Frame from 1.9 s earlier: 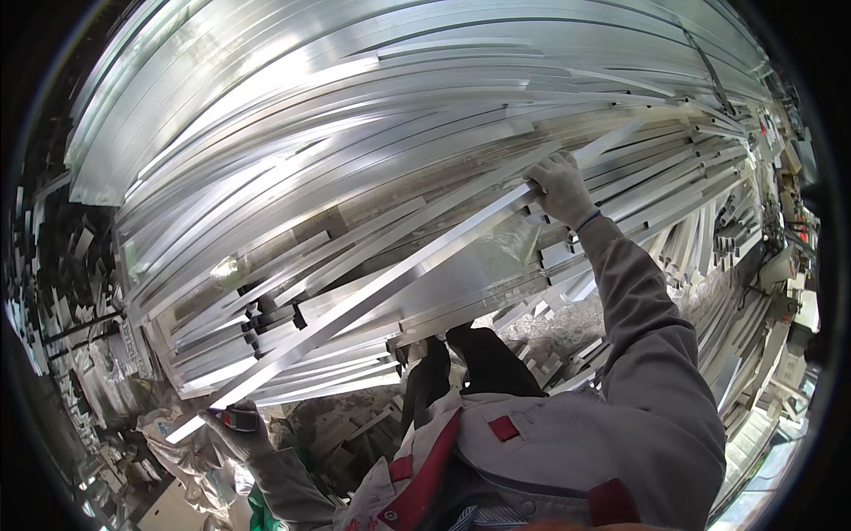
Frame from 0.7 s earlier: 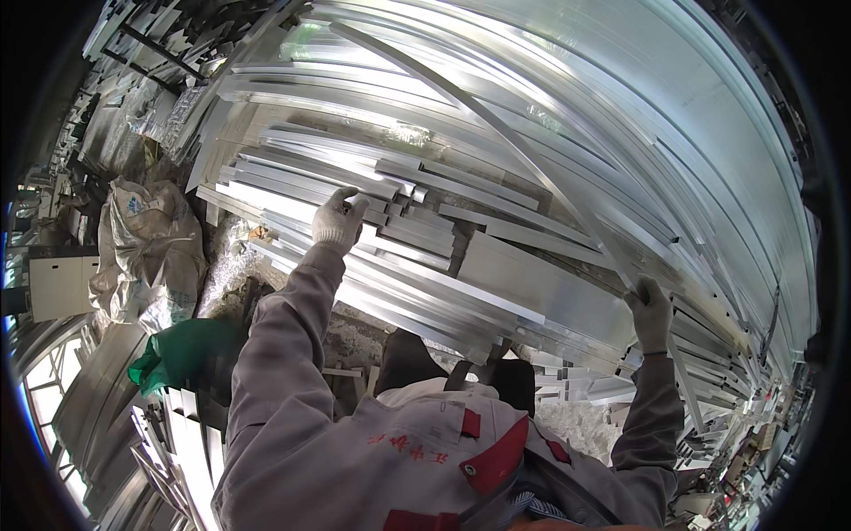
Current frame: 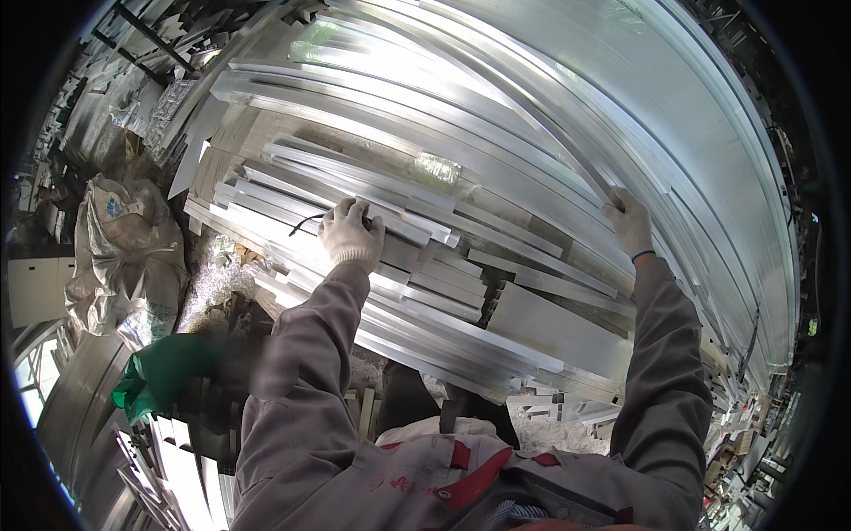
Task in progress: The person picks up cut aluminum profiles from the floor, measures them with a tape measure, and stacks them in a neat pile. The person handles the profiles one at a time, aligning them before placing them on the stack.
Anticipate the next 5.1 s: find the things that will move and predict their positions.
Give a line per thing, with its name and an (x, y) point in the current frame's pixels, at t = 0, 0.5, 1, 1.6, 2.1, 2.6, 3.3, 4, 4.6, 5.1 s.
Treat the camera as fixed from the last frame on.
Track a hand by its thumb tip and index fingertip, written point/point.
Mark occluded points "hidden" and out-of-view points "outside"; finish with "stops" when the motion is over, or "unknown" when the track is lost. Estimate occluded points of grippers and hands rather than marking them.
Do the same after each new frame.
tape measure with black strap: (362, 220) (356, 225) (350, 228) (351, 227) (354, 224) (359, 223) (362, 223) (357, 225) (348, 227) (345, 228)
long aluminum profile: (572, 153) (555, 126) hidden hidden hidden hidden hidden hidden hidden hidden
bunch of long aluminum profiles: hidden hidden (559, 132) (559, 137) (520, 199) (491, 235) (485, 221) (479, 209) (491, 224) (491, 224)
left hand: (377, 220)/(365, 206) (368, 224)/(358, 209) (361, 226)/(356, 211) (360, 227)/(355, 209) (364, 226)/(358, 208) (368, 224)/(360, 206) (372, 222)/(362, 206) (368, 224)/(359, 208) (357, 226)/(353, 210) (355, 227)/(352, 210)
right hand: (605, 209)/(611, 197) (588, 163)/(594, 153) (588, 164)/(600, 132) (593, 181)/(602, 165) (571, 254)/(579, 221) (554, 320)/(572, 285) (527, 306)/(551, 276) (529, 272)/(556, 235) (608, 189)/(618, 167) (612, 193)/(620, 172)

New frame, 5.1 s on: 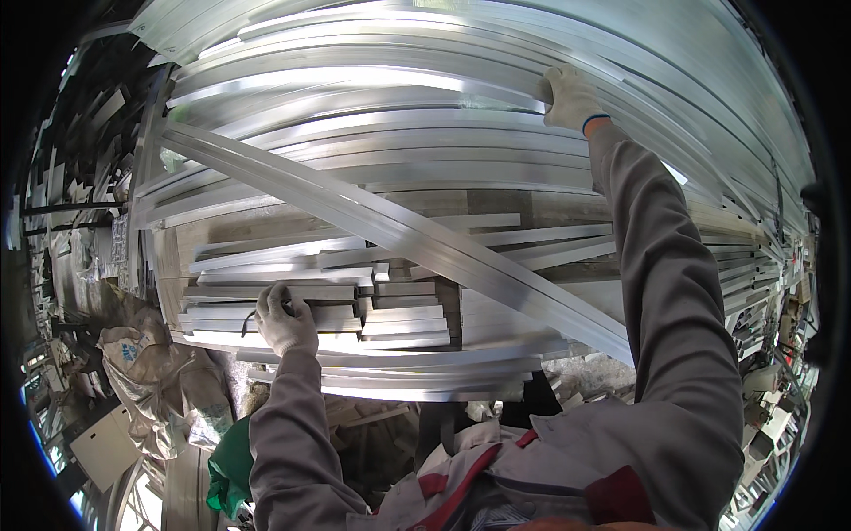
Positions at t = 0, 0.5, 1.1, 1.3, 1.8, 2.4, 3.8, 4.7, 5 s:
tape measure with black strap: (287, 307) (294, 303) (298, 294) (298, 290) (294, 290) (288, 294) (278, 311) (264, 292) (270, 280)
bunch of long aluminum profiles: (419, 239) (419, 239) (419, 239) (419, 239) (438, 251) (452, 256) (541, 299) stops
bunch of long aluminum profiles: (485, 84) (473, 87) (462, 155) (441, 208) (448, 232) (458, 239) (553, 291) stops
shorter aluminum profile: hidden hidden hidden hidden hidden hidden (471, 28) (449, 176) (454, 236)
left hand: (295, 300)/(285, 286) (299, 299)/(288, 285) (304, 290)/(291, 279) (305, 288)/(291, 276) (302, 287)/(289, 276) (293, 292)/(283, 278) (291, 305)/(281, 288) (274, 285)/(265, 277) (281, 276)/(271, 270)
right hand: (554, 111)/(553, 82) (549, 109)/(540, 87) (554, 229)/(555, 174) (549, 289)/(561, 233) (506, 296)/(519, 250) (500, 292)/(508, 244) (527, 49)/(525, 41) (480, 206)/(487, 195) (480, 273)/(489, 255)

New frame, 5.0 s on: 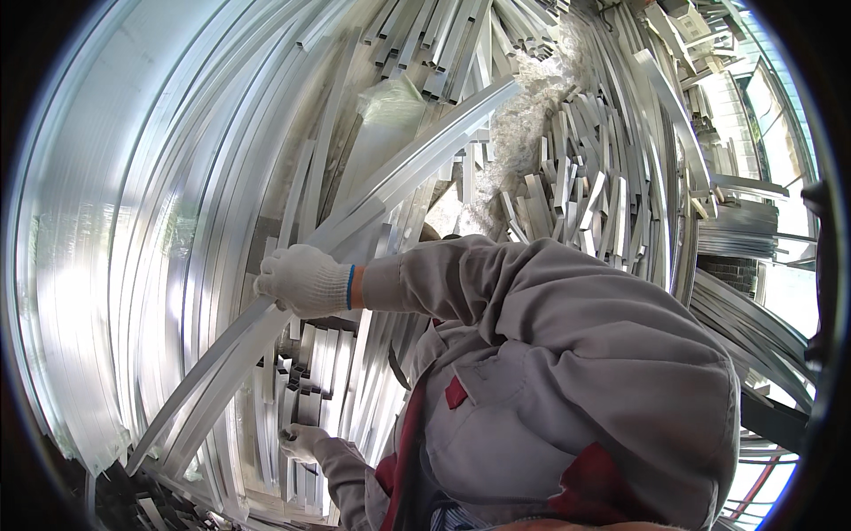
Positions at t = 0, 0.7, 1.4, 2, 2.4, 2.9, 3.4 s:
tape measure with black strap: (289, 437) (292, 423) (288, 415) (291, 416) stops
bunch of long aluminum profiles: (343, 239) (272, 315) (233, 351) (233, 354) (234, 354) (234, 354) (242, 351)
bunch of long aluminum profiles: (335, 228) (263, 308) (223, 348) (224, 350) (225, 349) (224, 350) (232, 347)
shorter aluminum profile: (247, 320) (231, 360) (200, 398) (200, 392) (202, 389) (203, 392) (208, 385)
left hand: (286, 429)/(283, 433) (283, 410)/(273, 424) (282, 411)/(276, 415) (287, 411)/(280, 414) stops
right hand: (282, 304)/(273, 291) (381, 280)/(364, 268) (255, 337)/(243, 329) (253, 345)/(229, 339) (256, 341)/(215, 345) (258, 346)/(221, 353) (254, 347)/(209, 337)

